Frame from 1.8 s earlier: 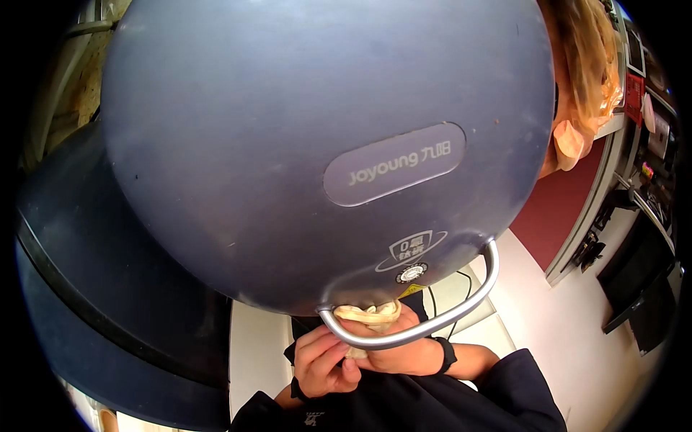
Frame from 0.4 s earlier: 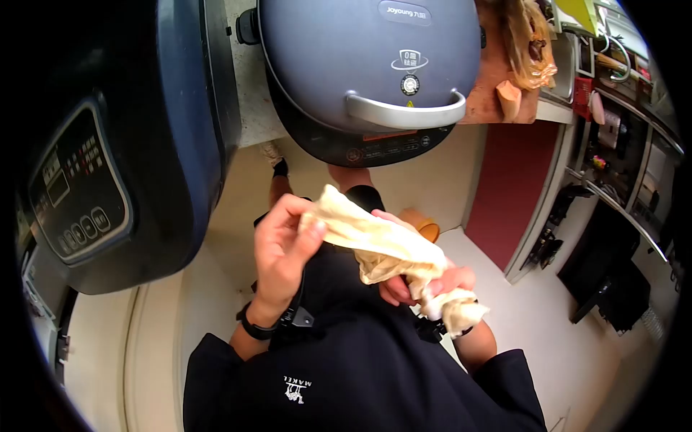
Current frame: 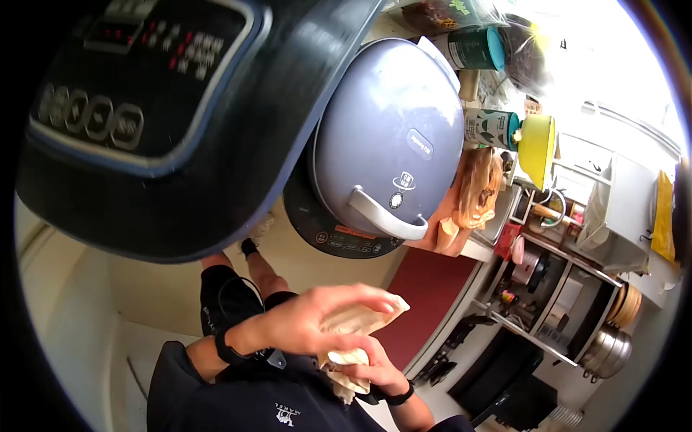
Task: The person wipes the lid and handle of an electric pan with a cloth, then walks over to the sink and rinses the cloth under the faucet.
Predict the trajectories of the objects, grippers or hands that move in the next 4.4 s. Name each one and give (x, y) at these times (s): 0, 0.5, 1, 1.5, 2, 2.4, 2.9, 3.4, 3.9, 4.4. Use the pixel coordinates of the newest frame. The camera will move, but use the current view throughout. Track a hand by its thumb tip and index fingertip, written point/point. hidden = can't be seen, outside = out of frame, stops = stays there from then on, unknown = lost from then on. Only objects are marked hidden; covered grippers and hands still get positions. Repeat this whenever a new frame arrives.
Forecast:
pale yellow cloth: (351, 340) (381, 260) (367, 241) (348, 232) (347, 237) (349, 235) (324, 232) (296, 331) (291, 353) (267, 362)
left hand: (373, 345)/(394, 300) (379, 319)/(378, 275) (376, 298)/(372, 246) (356, 294)/(347, 241) (353, 300)/(349, 249) (349, 295)/(347, 244) (337, 315)/(307, 246) (289, 351)/(301, 325) (212, 262)/(205, 249) (226, 273)/(216, 262)
right hand: (346, 370)/(329, 338) (368, 277)/(375, 254) (340, 271)/(359, 228) (314, 273)/(331, 229) (300, 284)/(316, 242) (287, 277)/(304, 236) (260, 277)/(277, 240) (283, 360)/(290, 340) (287, 363)/(290, 356) (265, 370)/(268, 365)

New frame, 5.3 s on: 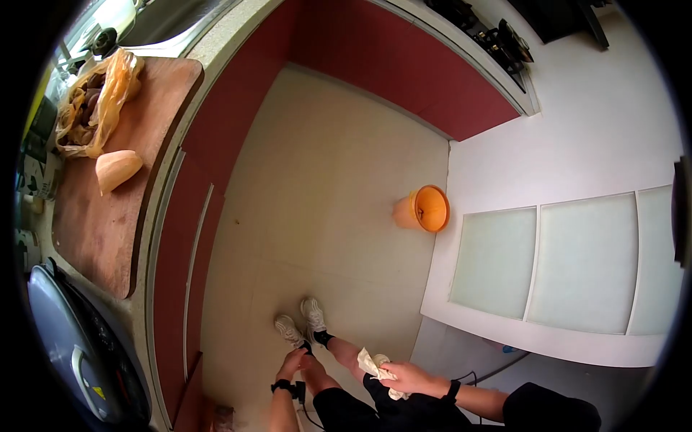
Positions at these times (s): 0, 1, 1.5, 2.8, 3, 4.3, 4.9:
pale yellow cloth: (377, 368) (371, 372) (369, 374) (430, 363) (405, 365) (384, 333) (387, 332)
left hand: (305, 348)/(308, 353) (333, 348)/(332, 346) (332, 339)/(330, 344) (278, 342)/(274, 344) (281, 344)/(276, 342) (303, 335)/(299, 333) (313, 336)/(308, 334)
right hand: (380, 383)/(382, 372) (374, 386)/(375, 380) (371, 387)/(372, 381) (427, 377)/(428, 367) (406, 386)/(405, 373) (392, 352)/(397, 342) (393, 349)/(397, 342)

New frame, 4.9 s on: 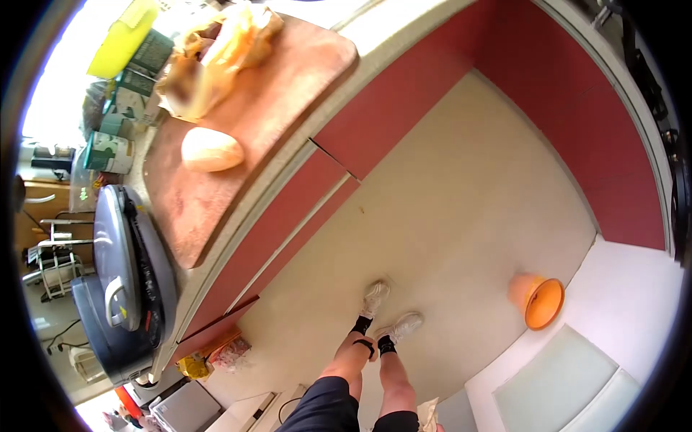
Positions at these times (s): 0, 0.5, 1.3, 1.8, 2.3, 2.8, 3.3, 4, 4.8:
pale yellow cloth: (428, 415) (421, 411) outside hidden outside hidden hidden hidden (537, 1)
left hand: (369, 361)/(367, 355) (366, 351)/(361, 346) outside unknown
right hand: outside/(428, 426) outside/(426, 422) outside unknown

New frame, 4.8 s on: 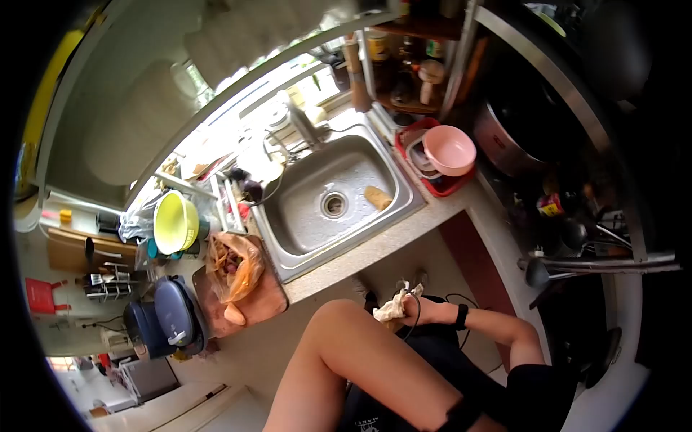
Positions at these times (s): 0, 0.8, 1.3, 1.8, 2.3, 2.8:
pale yellow cloth: (395, 306) (334, 232) (323, 198) (333, 184) (332, 168) (328, 163)
left hand: outside (335, 243)/(339, 232) (316, 201)/(321, 196) (323, 180)/(327, 175) (326, 164)/(330, 160) (325, 159)/(330, 156)
right hand: (394, 321)/(384, 316) (339, 226)/(329, 215) (334, 144)/(328, 128) (323, 130)/(322, 130) (325, 133)/(325, 133) (327, 136)/(326, 134)

